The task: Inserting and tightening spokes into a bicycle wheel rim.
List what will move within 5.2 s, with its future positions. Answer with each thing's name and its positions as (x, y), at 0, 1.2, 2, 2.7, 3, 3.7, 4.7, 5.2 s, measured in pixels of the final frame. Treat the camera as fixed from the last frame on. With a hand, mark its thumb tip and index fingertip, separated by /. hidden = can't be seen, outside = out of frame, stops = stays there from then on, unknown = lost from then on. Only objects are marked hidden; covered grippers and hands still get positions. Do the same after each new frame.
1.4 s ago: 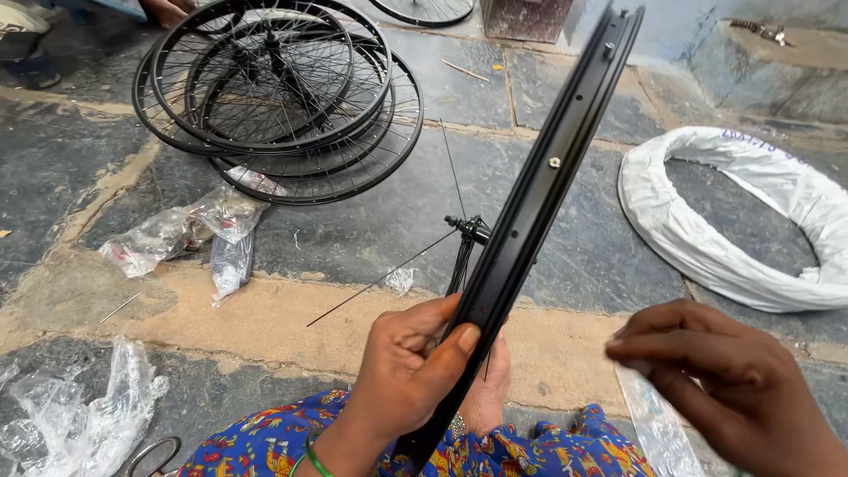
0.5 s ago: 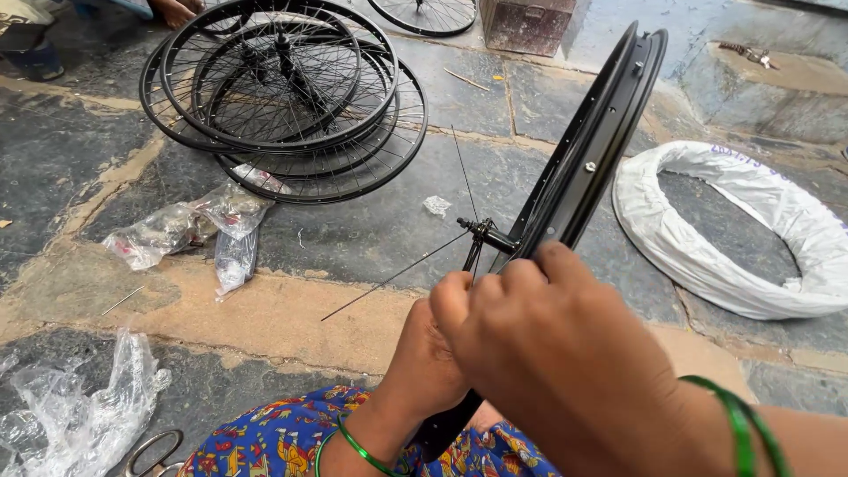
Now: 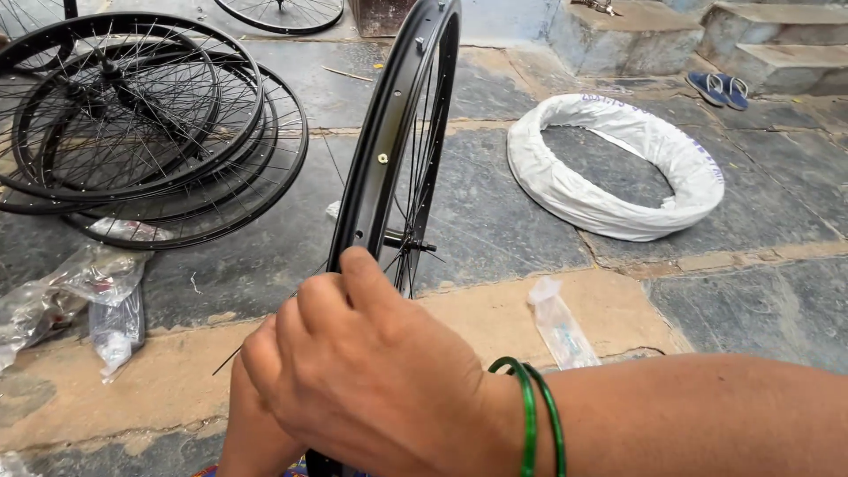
black bicycle wheel, partly laced: (391, 238) (400, 219) (404, 220) (415, 216) (418, 217) (413, 221) (411, 224) (359, 236)
left hand: (347, 359)/(331, 323) (346, 328)/(352, 308) (334, 331)/(330, 298) (341, 327)/(336, 300) (337, 331)/(323, 304) (334, 328)/(329, 308) (245, 375)/(251, 333) (322, 413)/(332, 359)
right hand: (297, 379)/(324, 345) (368, 309)/(339, 303) (353, 316)/(339, 300) (359, 326)/(351, 282) (347, 317)/(360, 297) (350, 306)/(363, 294) (357, 300)/(363, 289) (350, 268)/(365, 263)

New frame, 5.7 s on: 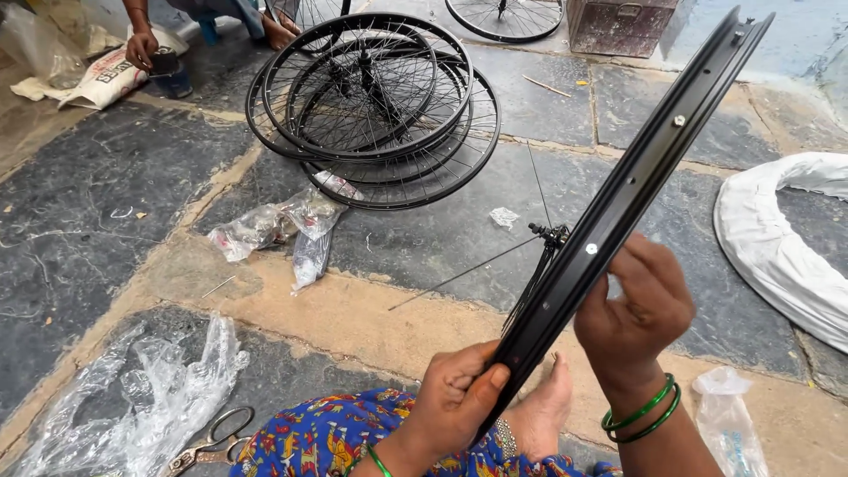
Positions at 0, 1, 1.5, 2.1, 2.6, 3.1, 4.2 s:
left hand: (505, 372)/(522, 346) (524, 362)/(545, 331) (528, 357)/(550, 332) (529, 353)/(549, 322) (553, 359)/(575, 324) (561, 358)/(582, 322) (542, 344)/(559, 325)

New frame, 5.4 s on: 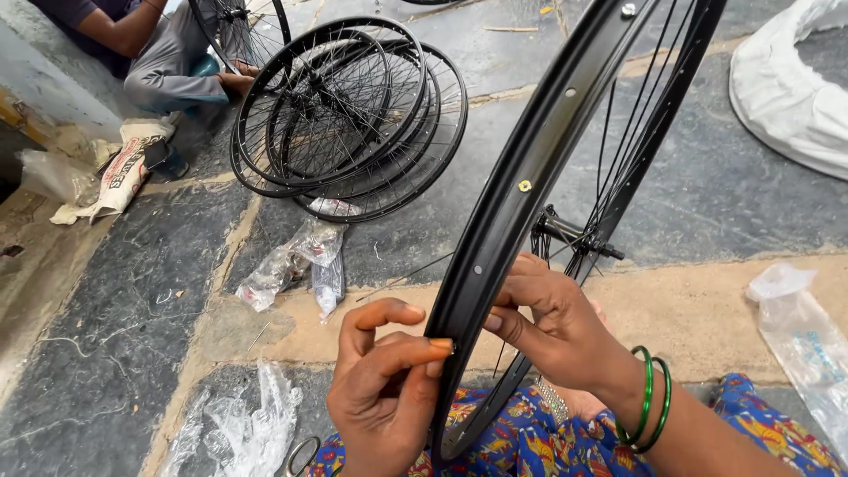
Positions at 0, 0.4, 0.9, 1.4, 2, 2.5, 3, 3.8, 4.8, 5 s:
black bicycle wheel, partly laced: (556, 228) (565, 226) (567, 223) (567, 223) (563, 224) (571, 223) (573, 220) (533, 201) stops
left hand: (439, 355)/(440, 341) (444, 349)/(443, 336) (456, 353)/(446, 328) (441, 342)/(447, 331) (443, 344)/(447, 323) (446, 345)/(446, 324) (445, 341)/(446, 322) (591, 292)/(589, 296) (603, 289)/(604, 305) (605, 289)/(602, 305)
right hand: (476, 320)/(467, 315) (477, 333)/(463, 324) (468, 340)/(467, 318) (470, 338)/(472, 292) (461, 327)/(481, 300) (462, 327)/(476, 317) (477, 329)/(479, 301) (771, 365)/(767, 346) (725, 391)/(720, 363) (717, 372)/(741, 353)

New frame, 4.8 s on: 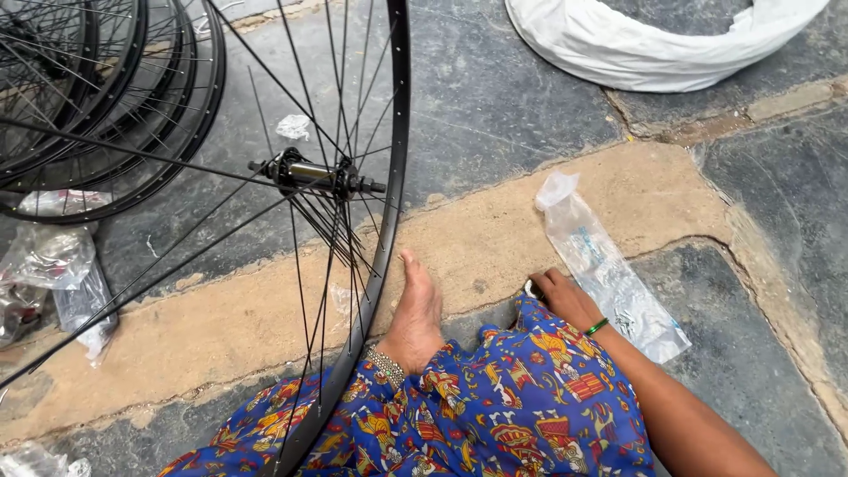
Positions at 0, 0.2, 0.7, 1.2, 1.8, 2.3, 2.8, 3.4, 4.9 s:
black bicycle wheel, partly laced: (305, 175) (305, 174) (299, 177) (286, 198) (130, 280) (123, 274) (149, 263) (171, 248) (209, 231)
round metal spoke wrench: (530, 286) (537, 279) (531, 281) (501, 263) (77, 421) (67, 441) (76, 440) (85, 452) (93, 449)
left hand: (401, 251)/(419, 258) (402, 250)/(418, 259) (394, 249)/(415, 264) (160, 472)/(102, 418) outside outside/(11, 460) outside/(23, 461) outside/(43, 442) outside/(58, 448)
right hand: (538, 298)/(532, 275) (531, 283)/(546, 260) (529, 292)/(535, 266) (498, 284)/(498, 243) (107, 429)/(24, 395) (86, 469)/(17, 422) (55, 454)/outside (136, 430)/(66, 419) outside/(68, 446)

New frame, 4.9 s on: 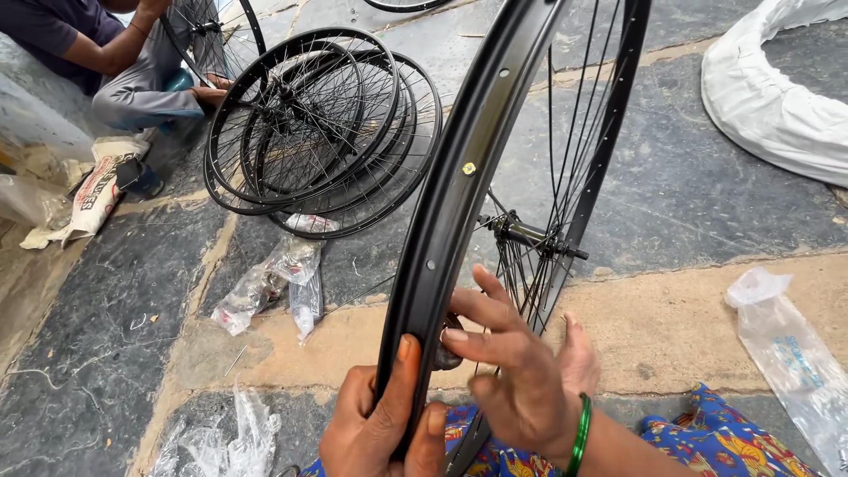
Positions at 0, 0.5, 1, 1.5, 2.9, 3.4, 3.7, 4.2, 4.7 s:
black bicycle wheel, partly laced: (517, 232) (523, 231) (521, 236) (511, 237) (512, 241) (497, 248) (480, 255) (461, 255) (462, 249)
round metal spoke wrench: (448, 344) (446, 352) (448, 351) (675, 222) (673, 354) stops
left hand: (430, 398)/(406, 344) (433, 397)/(409, 347) (425, 392)/(401, 340) (416, 378)/(380, 313) (383, 346)/(405, 317) (422, 349)/(408, 327) (423, 352)/(407, 331) (417, 355)/(400, 334) (426, 352)/(408, 329)
right hand: (463, 371)/(452, 334) (409, 322)/(402, 265) (446, 371)/(448, 332) (671, 242)/(670, 213) (522, 342)/(506, 308) (444, 367)/(446, 336) (471, 310)/(489, 301) (479, 329)/(498, 310) (471, 300)/(470, 296)

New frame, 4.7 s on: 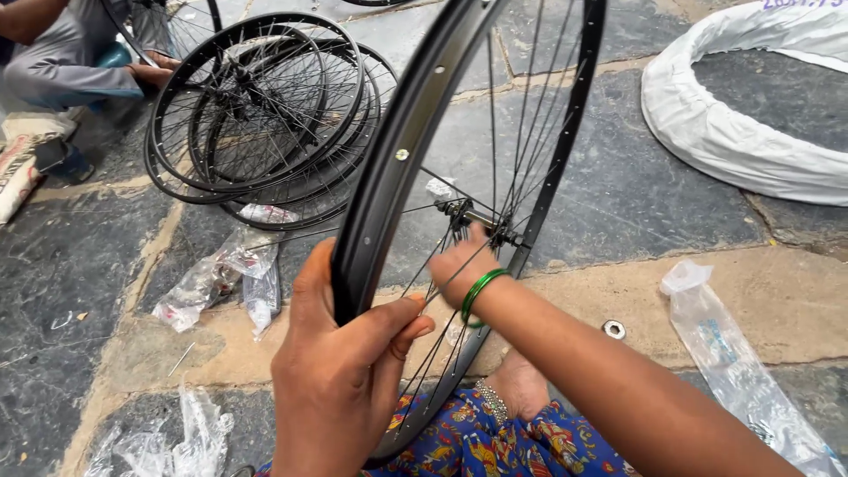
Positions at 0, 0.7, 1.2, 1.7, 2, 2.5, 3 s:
black bicycle wheel, partly laced: (466, 219) (500, 223) (518, 225) (505, 226) (509, 241) (468, 244) (436, 256)
left hand: (429, 320)/(413, 298) (409, 312)/(404, 289) (414, 306)/(407, 286) (414, 303)/(409, 280) (395, 350)/(363, 252) (402, 367)/(427, 318) (399, 372)/(429, 316)
right hand: (447, 284)/(445, 281) (396, 370)/(384, 361) (408, 336)/(416, 335) (464, 285)/(455, 280) (460, 264)/(448, 259) (446, 294)/(442, 286) (448, 324)/(451, 290)

